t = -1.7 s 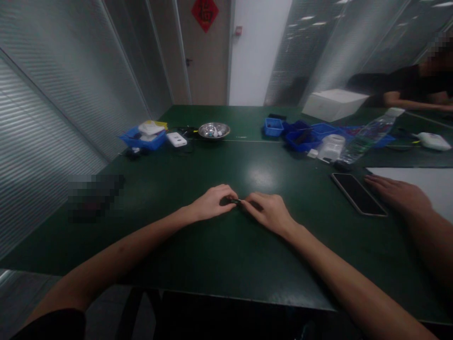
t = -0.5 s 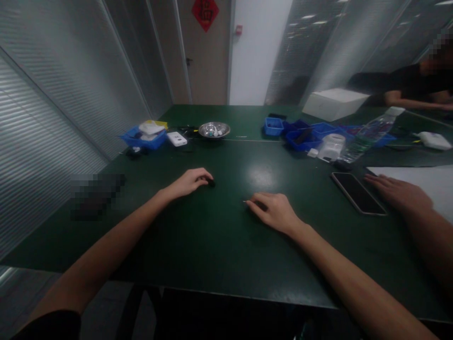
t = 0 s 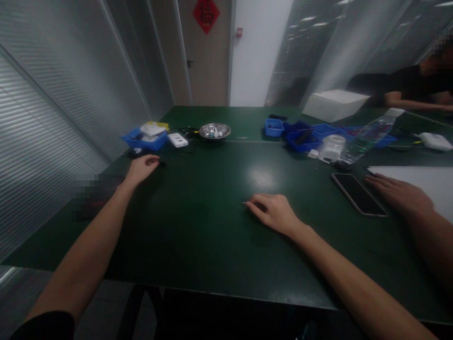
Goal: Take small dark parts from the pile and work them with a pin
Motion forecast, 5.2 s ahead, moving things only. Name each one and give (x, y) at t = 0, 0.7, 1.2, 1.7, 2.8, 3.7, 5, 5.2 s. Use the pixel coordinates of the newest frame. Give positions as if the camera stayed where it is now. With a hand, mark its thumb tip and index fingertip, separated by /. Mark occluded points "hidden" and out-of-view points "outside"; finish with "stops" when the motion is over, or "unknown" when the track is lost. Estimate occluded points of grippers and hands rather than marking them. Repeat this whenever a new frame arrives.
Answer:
small dark oval part: (161, 163) (161, 164) (161, 164) (162, 164) (161, 164) hidden (231, 202) (231, 202)
left hand: (155, 164)/(158, 158) (156, 170)/(153, 169) (156, 163)/(154, 160) (163, 164)/(163, 161) (161, 165)/(161, 163) unknown

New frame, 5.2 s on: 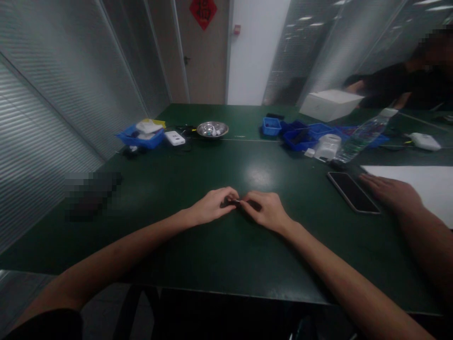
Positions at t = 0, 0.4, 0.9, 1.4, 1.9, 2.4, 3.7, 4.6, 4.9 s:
small dark oval part: (229, 201) (222, 199) (166, 161) (157, 161) (157, 161) (156, 159) (155, 160) (223, 204) (223, 205)
thin metal pin: (239, 200) (248, 198) (247, 199) (247, 197) (247, 196) (248, 197) (244, 199) (237, 207) (236, 207)
left hand: (236, 209)/(240, 200) (218, 201)/(228, 193) (166, 166)/(170, 160) (154, 168)/(150, 168) (153, 161)/(151, 160) (158, 158)/(159, 156) (157, 160)/(157, 159) (230, 209)/(234, 206) (230, 210)/(233, 207)
right hand: (243, 204)/(244, 207) (253, 200)/(254, 204) (253, 201)/(253, 204) (252, 201)/(253, 203) (252, 200)/(253, 201) (252, 200)/(252, 201) (251, 202)/(247, 202) (244, 209)/(245, 211) (242, 209)/(243, 211)

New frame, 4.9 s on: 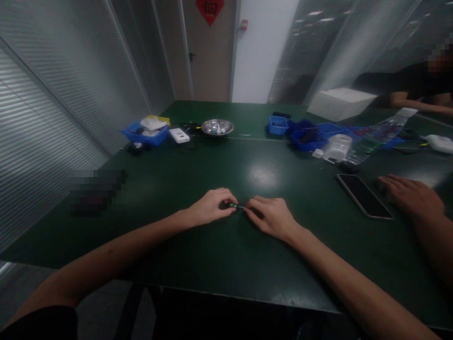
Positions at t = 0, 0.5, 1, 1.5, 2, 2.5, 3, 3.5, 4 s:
small dark oval part: (227, 205) (229, 205) (166, 159) (159, 158) stops
left hand: (235, 211)/(238, 208) (229, 208)/(236, 205) (168, 162)/(168, 158) (156, 157)/(152, 156) (150, 152)/(152, 152) (154, 155)/(152, 151) (159, 157)/(159, 155) stops

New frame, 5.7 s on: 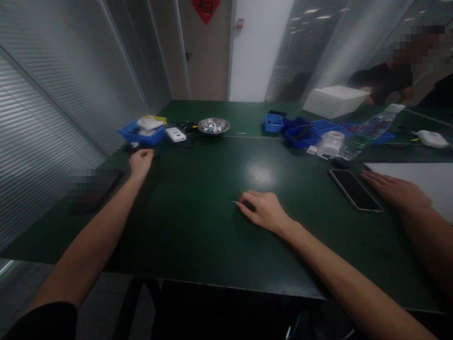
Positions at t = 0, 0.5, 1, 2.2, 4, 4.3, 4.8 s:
small dark oval part: (155, 157) (155, 157) (163, 159) (224, 200) (156, 160) stops
left hand: (150, 155)/(151, 151) (141, 155)/(147, 145) (166, 162)/(167, 158) (231, 207)/(235, 203) (154, 157)/(150, 155) (158, 156)/(157, 153) (159, 159)/(157, 157)

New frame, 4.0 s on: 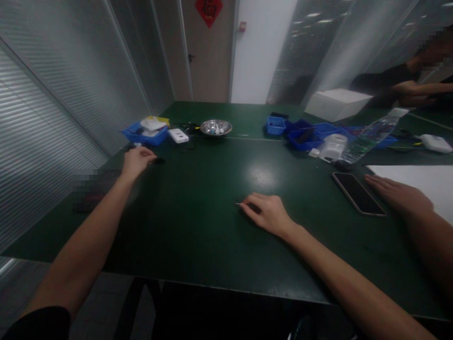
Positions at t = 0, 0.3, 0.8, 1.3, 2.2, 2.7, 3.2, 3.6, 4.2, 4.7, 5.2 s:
small dark oval part: (159, 161) (159, 160) (159, 160) (158, 159) (226, 198) (230, 201) (224, 202) (166, 160) (156, 159) stops
thin metal pin: (238, 204) (238, 203) (238, 203) (238, 204) (241, 204) (237, 205) (245, 198) stops
left hand: (157, 158)/(153, 156) (161, 156)/(160, 154) (162, 160)/(160, 157) (161, 161)/(158, 157) (235, 206)/(238, 201) (235, 210)/(241, 199) (223, 205)/(235, 196) (167, 164)/(171, 156) (147, 162)/(145, 160) (151, 157)/(149, 154) (157, 157)/(155, 155)

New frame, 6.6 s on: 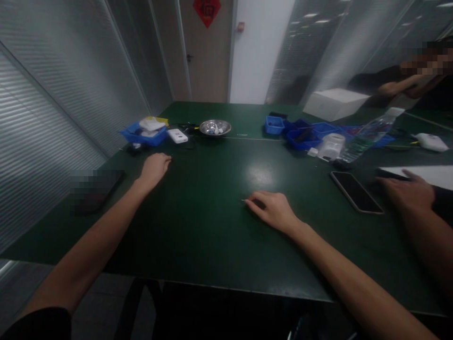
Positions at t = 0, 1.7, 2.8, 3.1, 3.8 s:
small dark oval part: hidden (232, 203) (232, 203) (232, 203) (203, 175)

